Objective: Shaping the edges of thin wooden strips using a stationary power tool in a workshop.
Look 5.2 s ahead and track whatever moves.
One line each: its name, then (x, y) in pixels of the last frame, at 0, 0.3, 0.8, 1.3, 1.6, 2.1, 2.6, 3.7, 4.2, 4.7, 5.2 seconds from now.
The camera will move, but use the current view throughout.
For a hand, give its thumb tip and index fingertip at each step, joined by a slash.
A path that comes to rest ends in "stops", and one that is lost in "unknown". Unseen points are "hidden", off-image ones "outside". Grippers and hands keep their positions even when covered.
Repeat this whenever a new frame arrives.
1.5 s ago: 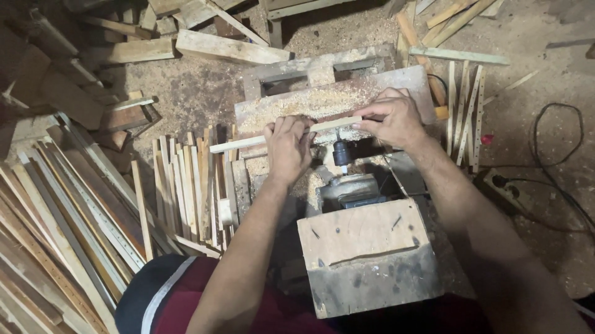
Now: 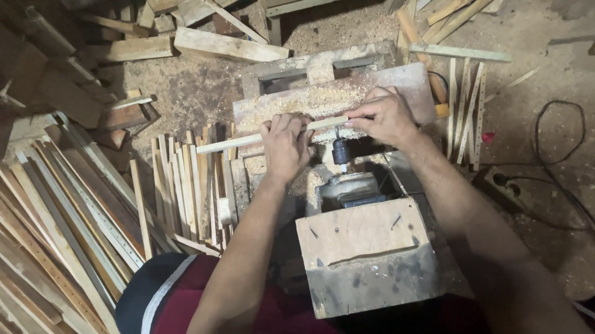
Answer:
pale thin wooden strip: (277, 135) (278, 136) (277, 136) (313, 107) (438, 23) (482, 113) (483, 118) stops
yellowish thin wooden strip: hidden hidden hidden hidden hidden hidden hidden (123, 216) (131, 200) (172, 154) (361, 124)
left hand: (311, 130)/(309, 126) (311, 133)/(308, 130) (311, 135)/(309, 130) (312, 116)/(314, 106) (419, 72)/(424, 40) (470, 156)/(463, 136) (492, 145)/(484, 123) (162, 226)/(159, 227) (172, 220)/(158, 218) (161, 183)/(152, 173) (287, 142)/(288, 130)
right hand: (349, 124)/(349, 115) (349, 126)/(350, 118) (350, 127)/(351, 119) (380, 117)/(376, 92) (468, 109)/(466, 96) (477, 151)/(481, 150) (487, 136)/(488, 128) (141, 219)/(131, 206) (157, 213)/(150, 206) (190, 152)/(201, 143) (369, 128)/(367, 113)

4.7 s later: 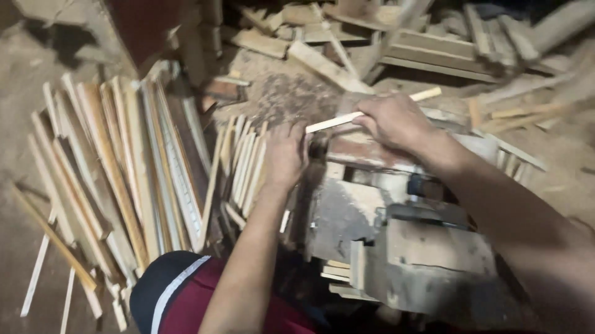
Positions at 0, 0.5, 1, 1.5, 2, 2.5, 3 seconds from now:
yellowish thin wooden strip: (366, 113) (499, 154) (503, 156) (502, 157) (499, 158) (502, 159) (509, 157)
left hand: (309, 138)/(305, 128) (415, 149)/(420, 139) (423, 148)/(429, 140) (425, 150)/(427, 142) (418, 152)/(422, 149) (421, 152)/(427, 148) (421, 148)/(429, 146)
right hand: (358, 121)/(364, 119) (481, 165)/(485, 151) (480, 164)/(487, 154) (470, 164)/(478, 155) (469, 166)/(477, 154) (469, 165)/(476, 155) (471, 161)/(483, 149)

